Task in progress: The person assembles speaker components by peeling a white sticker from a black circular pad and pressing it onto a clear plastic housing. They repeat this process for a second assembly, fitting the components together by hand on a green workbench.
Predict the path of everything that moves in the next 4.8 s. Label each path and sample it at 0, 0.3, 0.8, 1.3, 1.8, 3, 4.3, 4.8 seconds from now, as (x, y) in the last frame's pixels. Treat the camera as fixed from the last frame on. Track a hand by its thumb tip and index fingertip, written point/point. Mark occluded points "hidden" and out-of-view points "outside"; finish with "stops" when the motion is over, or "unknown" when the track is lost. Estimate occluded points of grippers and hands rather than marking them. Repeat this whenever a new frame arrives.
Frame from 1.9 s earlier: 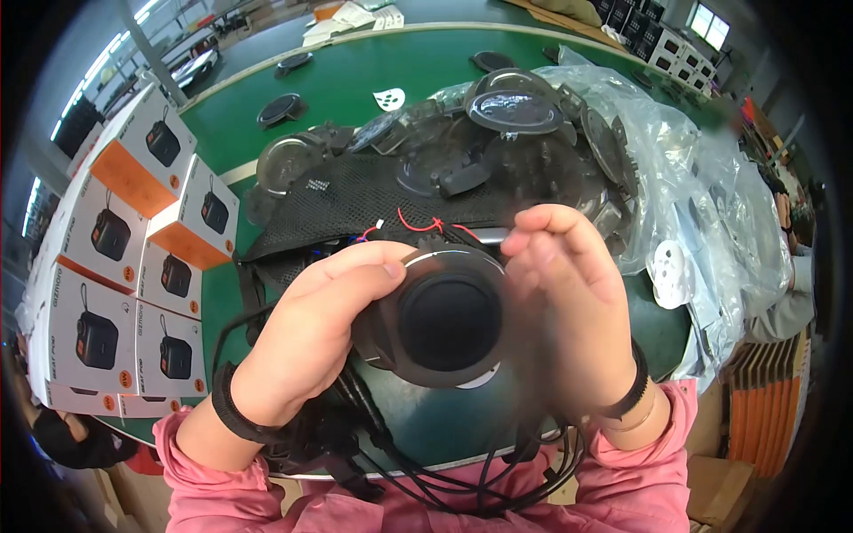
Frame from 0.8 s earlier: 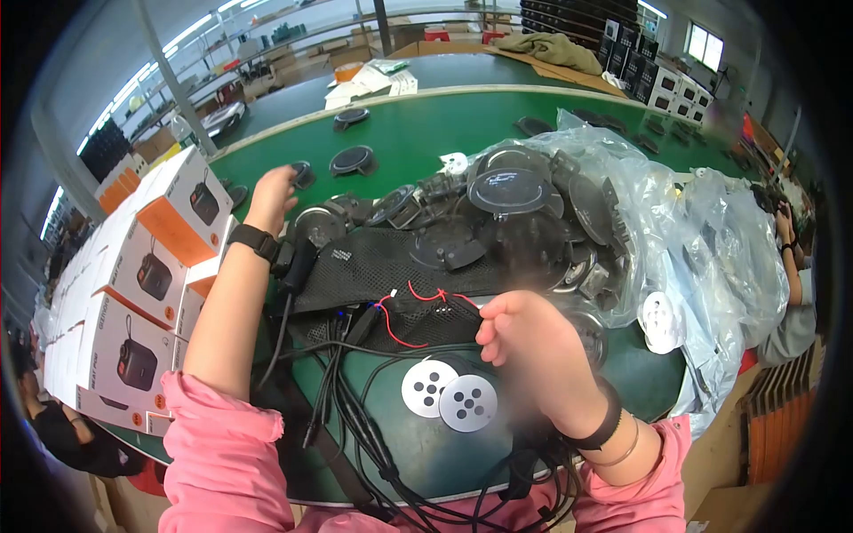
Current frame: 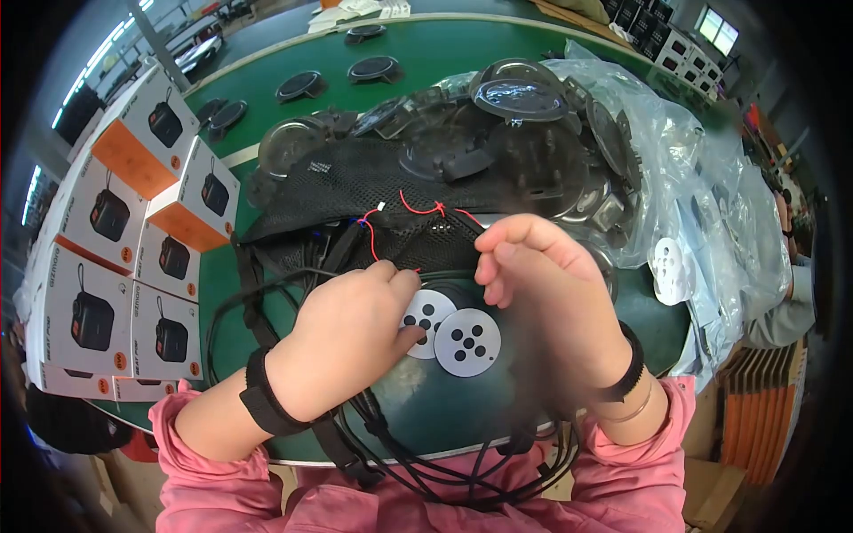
black circular pad: hidden (448, 281) (460, 254) (457, 247) (457, 251) (460, 261) (478, 286) (458, 277)
white perforated sticker backing: (426, 322) (447, 281) hidden hidden hidden hidden hidden (675, 272)
left hand: (409, 327)/(405, 294) (426, 298)/(427, 277) (441, 296)/(447, 276) (442, 287)/(447, 264) (443, 288)/(446, 268) (467, 316)/(472, 275) (425, 270)/(445, 263) (425, 269)/(461, 269)
right hand: (505, 248)/(482, 245) (469, 299)/(462, 286) (478, 289)/(476, 282) (480, 284)/(474, 272) (475, 300)/(471, 283) (483, 308)/(491, 295) (644, 289)/(639, 260) (501, 296)/(499, 259)

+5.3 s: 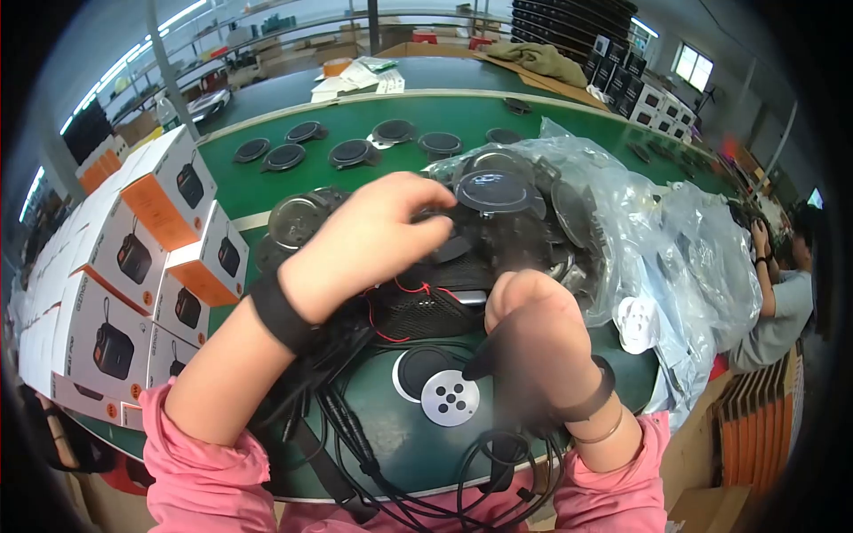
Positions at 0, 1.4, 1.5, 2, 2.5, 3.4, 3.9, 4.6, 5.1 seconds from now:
black circular pad: (493, 352) (411, 360) (420, 357) (431, 414) (421, 355) (421, 388) (428, 391) (424, 380) (414, 364)
clear round plastic housing: (496, 191) (391, 320) (400, 316) (392, 293) (408, 333) (420, 380) (422, 388) (421, 378) (416, 355)
left hand: (438, 227)/(447, 200) (343, 299)/(399, 276) (360, 310)/(393, 279) (338, 286)/(363, 262) (372, 399)/(386, 338) (394, 414)/(411, 361) (409, 411)/(416, 371) (409, 394)/(409, 363) (404, 348)/(418, 342)
right hand: (520, 327)/(513, 314) (461, 334)/(437, 319) (468, 331)/(447, 316) (470, 409)/(457, 406) (472, 379)/(464, 365) (479, 403)/(463, 390) (487, 411)/(470, 390) (474, 394)/(463, 378) (452, 362)/(454, 346)

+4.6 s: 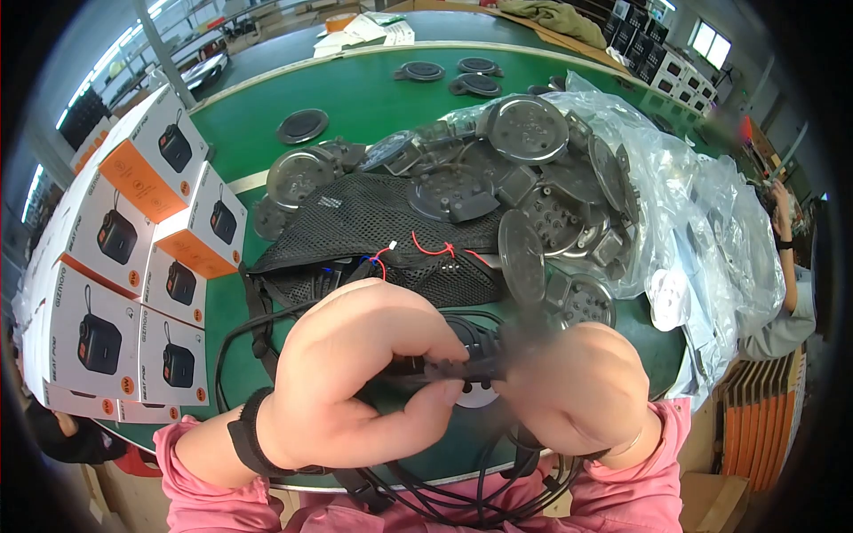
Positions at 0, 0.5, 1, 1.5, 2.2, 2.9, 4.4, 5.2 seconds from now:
black circular pad: (460, 374) (444, 350) (439, 356) (437, 355) (354, 102) (314, 112) (388, 108) (388, 108)
clear round plastic housing: (453, 369) (444, 338) (438, 350) (435, 353) (354, 107) (314, 114) (388, 109) (388, 109)
black circular pad: hidden hidden hidden hidden hidden hidden (445, 348) (464, 338)
left hand: (439, 392)/(442, 355) (430, 328)/(447, 321) (411, 318)/(446, 311) (411, 316)/(441, 308) (305, 101)/(299, 111) (315, 91)/(317, 97) (438, 345)/(442, 312) (449, 340)/(454, 318)
right hand: (514, 384)/(508, 372) (488, 344)/(492, 326) (483, 344)/(486, 329) (484, 345)/(491, 316) (497, 314)/(484, 268) (487, 314)/(465, 301) (480, 351)/(465, 338) (486, 342)/(480, 330)

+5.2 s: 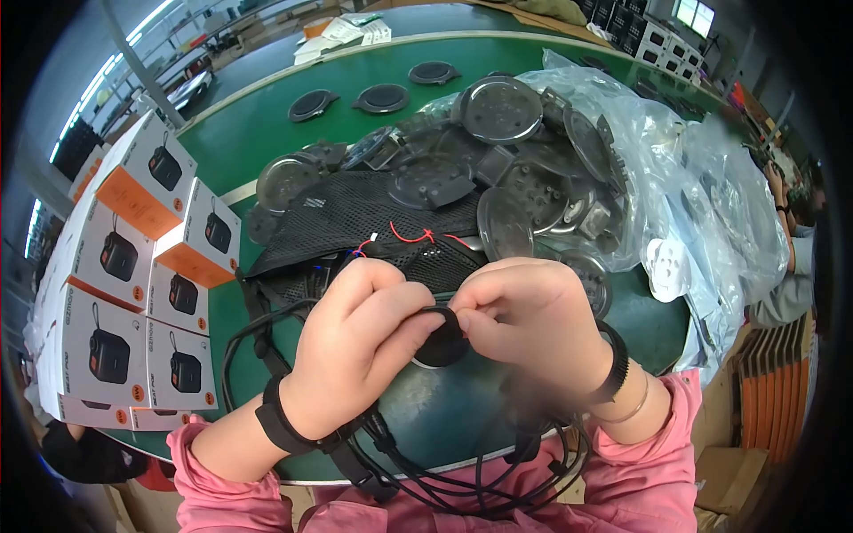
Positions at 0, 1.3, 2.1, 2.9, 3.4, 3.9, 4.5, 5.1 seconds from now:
black circular pad: (440, 320) (457, 290) (442, 291) (454, 295) (427, 313) (440, 308) (454, 302) (431, 319)
white perforated sticker backing: hidden (463, 283) (659, 255) (668, 271) stops
clear round plastic housing: (288, 181) (288, 181) (288, 181) (288, 181) (288, 181) (294, 175) (310, 132) (408, 307)
left hand: (426, 323)/(426, 301) (447, 337)/(451, 288) (383, 290)/(415, 283) (394, 294)/(425, 285) (303, 244)/(377, 283) (277, 178)/(268, 163) (271, 169)/(276, 134) (363, 299)/(377, 244)
right hand: (463, 323)/(456, 311) (461, 329)/(471, 320) (722, 246)/(680, 216) (675, 266)/(673, 243) (470, 302)/(451, 266) unknown

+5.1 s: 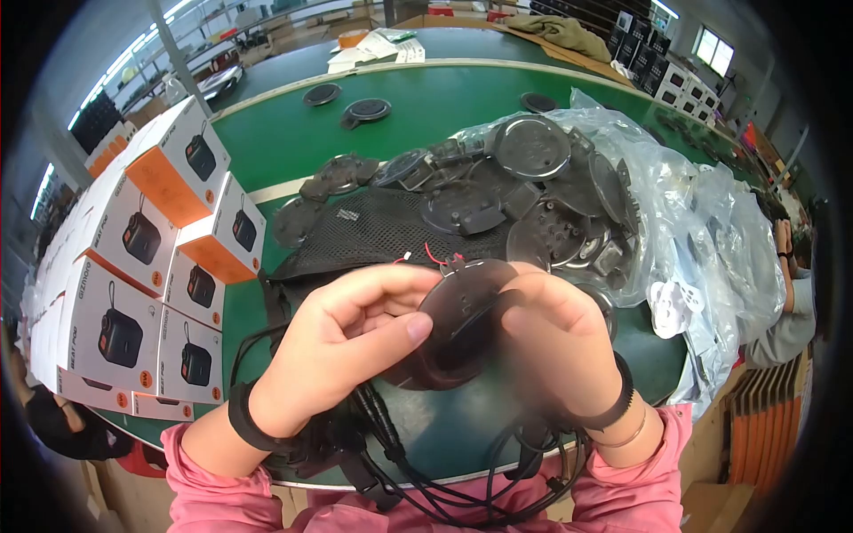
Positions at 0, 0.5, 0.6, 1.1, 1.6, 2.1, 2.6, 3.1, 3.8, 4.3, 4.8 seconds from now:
black circular pad: (469, 336) (445, 315) (444, 319) (445, 360) (448, 387) (448, 384) (443, 380) (439, 358) (441, 349) (446, 301) (314, 148)
clear round plastic housing: (450, 324) (433, 317) (430, 317) (423, 349) (431, 383) (433, 387) (435, 382) (434, 355) (438, 347) (444, 299) (314, 150)
left hand: (417, 313)/(429, 264) (391, 311)/(423, 293) (391, 315)/(421, 300) (410, 406)/(424, 338) (429, 412)/(437, 366) (438, 408)/(439, 368) (437, 403)/(439, 367) (434, 380)/(421, 354) (395, 312)/(443, 313) (401, 290)/(428, 261) (299, 131)/(296, 138)
right hand: (513, 317)/(492, 305) (520, 354)/(507, 331) (509, 355)/(499, 323) (512, 375)/(501, 357) (522, 398)/(504, 383) (520, 400)/(506, 377) (516, 396)/(500, 374) (495, 380)/(486, 357) (487, 344)/(489, 324) (516, 298)/(503, 266) (509, 304)/(496, 275)

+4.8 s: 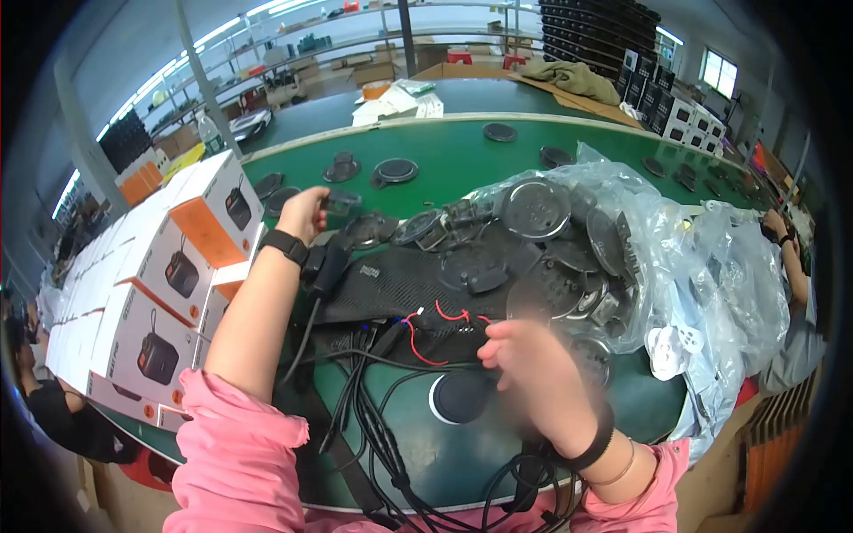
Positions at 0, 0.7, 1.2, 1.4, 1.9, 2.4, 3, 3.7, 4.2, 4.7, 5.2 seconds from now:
black circular pad: (340, 205) (340, 213) (341, 224) stops
clear round plastic housing: (340, 207) (340, 214) (341, 225) stops
black circular pad: (460, 396) (460, 396) (462, 397) (461, 397) (460, 398) (462, 387) (477, 351) (474, 353) (480, 353) (477, 351) (483, 358)
left hand: (326, 188)/(323, 194) (380, 189)/(384, 174) (448, 422)/(460, 380) (446, 422)/(459, 380) (453, 424)/(470, 370) (453, 409)/(460, 385) (459, 393)/(472, 345) (441, 401)/(461, 342) (451, 398)/(471, 343) (447, 407)/(463, 351) (457, 409)/(472, 357)
right hand: (501, 354)/(493, 329) (522, 341)/(505, 324) (525, 337)/(505, 325) (525, 337)/(504, 325) (506, 352)/(486, 342) (508, 350)/(486, 343) (486, 378)/(482, 362) (481, 378)/(479, 368) (486, 381)/(482, 372) (480, 389)/(478, 383) (483, 394)/(486, 386)

